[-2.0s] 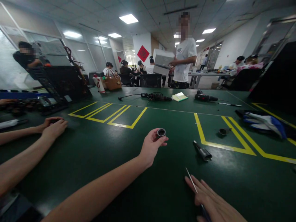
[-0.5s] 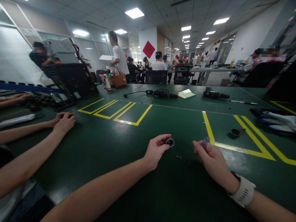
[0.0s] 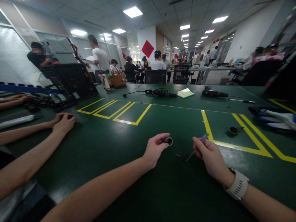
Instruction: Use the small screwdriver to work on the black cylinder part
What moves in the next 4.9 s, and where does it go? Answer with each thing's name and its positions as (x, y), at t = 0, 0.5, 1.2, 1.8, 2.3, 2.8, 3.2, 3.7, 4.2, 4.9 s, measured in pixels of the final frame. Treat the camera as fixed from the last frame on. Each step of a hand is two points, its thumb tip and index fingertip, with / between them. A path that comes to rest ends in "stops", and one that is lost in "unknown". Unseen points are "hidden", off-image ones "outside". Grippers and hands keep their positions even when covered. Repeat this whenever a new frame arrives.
black cylinder part with metal rim: (168, 141) (169, 144) (169, 147) (170, 149) (172, 149) (170, 146) (172, 148) (171, 150) (170, 147) (170, 146)
small purple-handled screwdriver: (198, 146) (193, 157) (188, 170) (203, 148) (195, 148) (200, 148) (196, 165) (192, 173) (195, 148) (193, 151)
left hand: (169, 144)/(170, 134) (172, 146)/(172, 136) (173, 147)/(174, 141) (172, 147)/(175, 142) (170, 147)/(175, 140) (170, 148)/(172, 138) (174, 150)/(174, 140) (173, 149)/(174, 143) (170, 148)/(172, 140) (169, 147)/(171, 139)
right hand: (193, 139)/(194, 149) (186, 156)/(180, 155) (182, 168)/(173, 163) (198, 143)/(196, 153) (187, 143)/(189, 153) (198, 140)/(196, 150) (189, 165)/(184, 167) (187, 175)/(179, 169) (190, 142)/(188, 149) (190, 142)/(191, 152)

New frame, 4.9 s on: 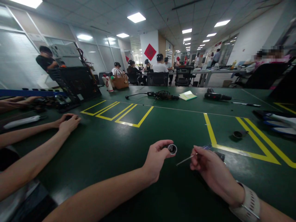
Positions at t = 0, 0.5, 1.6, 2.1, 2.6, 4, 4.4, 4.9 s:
black cylinder part with metal rim: (172, 149) (174, 152) (171, 149) (167, 148) (171, 158) stops
small purple-handled screwdriver: (196, 155) (197, 169) (200, 160) (198, 166) (196, 171) (198, 165) (195, 173) (195, 163)
left hand: (171, 150)/(173, 142) (176, 153)/(176, 144) (178, 157)/(176, 143) (179, 154)/(172, 150) (178, 159)/(174, 159) (177, 159)/(175, 159) (178, 158)/(174, 158) (177, 160)/(174, 160)
right hand: (193, 145)/(193, 156) (190, 168)/(183, 167) (192, 158)/(189, 165) (190, 162)/(185, 163) (186, 168)/(184, 174) (188, 162)/(187, 169) (185, 170)/(183, 173) (192, 156)/(187, 167)

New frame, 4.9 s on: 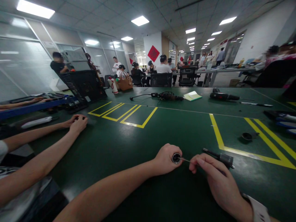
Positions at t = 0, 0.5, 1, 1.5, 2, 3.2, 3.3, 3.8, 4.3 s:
small purple-handled screwdriver: (202, 165) (202, 170) (201, 177) (202, 170) (202, 166) (204, 172) (202, 167) (202, 171) (200, 162)
right hand: (198, 158)/(193, 168) (195, 163)/(191, 173) (193, 172)/(192, 180) (196, 165)/(191, 172) (199, 160)/(194, 169) (196, 165)/(193, 176) (198, 160)/(193, 170) (194, 165)/(192, 174) (198, 153)/(194, 163)

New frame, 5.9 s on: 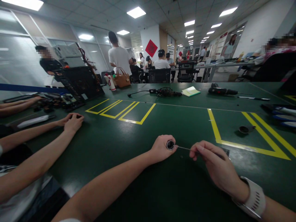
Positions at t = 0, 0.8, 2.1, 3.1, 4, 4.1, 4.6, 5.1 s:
black cylinder part with metal rim: (170, 145) (171, 147) (173, 148) (174, 150) (174, 150) (174, 150) (167, 139) (167, 138)
small purple-handled screwdriver: (197, 152) (196, 157) (197, 161) (200, 158) (200, 158) (200, 158) (190, 150) (195, 157)
left hand: (178, 148)/(174, 147) (182, 150)/(176, 150) (178, 148)/(175, 150) (175, 150)/(175, 150) (175, 149)/(175, 150) (175, 149)/(175, 150) (172, 141)/(170, 137) (177, 142)/(171, 137)
right hand: (196, 146)/(192, 153) (193, 151)/(187, 158) (188, 156)/(185, 164) (190, 151)/(190, 163) (190, 152)/(190, 164) (190, 153)/(191, 164) (185, 152)/(180, 147) (187, 157)/(181, 154)

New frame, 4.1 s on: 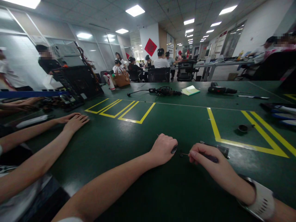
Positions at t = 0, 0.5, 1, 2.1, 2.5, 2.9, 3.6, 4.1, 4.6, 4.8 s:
black cylinder part with metal rim: (174, 149) (167, 138) (167, 137) (172, 147) (173, 149) (173, 149) (174, 151) stops
small purple-handled screwdriver: (199, 157) (189, 149) (194, 156) (195, 166) (194, 167) (198, 155) stops
left hand: (175, 148)/(175, 149) (172, 140)/(169, 136) (176, 141)/(171, 136) (181, 153)/(175, 151) (177, 152)/(176, 152) stops
right hand: (189, 151)/(191, 163) (185, 151)/(180, 146) (186, 155)/(180, 152) (187, 164)/(181, 166) (187, 167)/(182, 170) (191, 151)/(186, 158) (191, 149)/(189, 157) (190, 152)/(187, 161) stops

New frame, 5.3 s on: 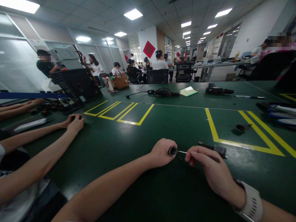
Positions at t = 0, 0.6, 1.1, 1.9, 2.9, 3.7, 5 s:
small purple-handled screwdriver: (197, 155) (196, 155) (196, 153) (197, 154) (195, 152) (196, 153) (192, 149)
left hand: (177, 153)/(175, 153) (175, 153)/(174, 153) (175, 153)/(174, 153) (176, 152)/(174, 154) (173, 151)/(174, 152) (175, 151)/(173, 154) (176, 167)/(178, 157)
right hand: (189, 151)/(186, 159) (190, 150)/(187, 157) (191, 149)/(188, 154) (188, 151)/(186, 158) (189, 146)/(187, 152) (191, 149)/(190, 156) (184, 149)/(183, 150)

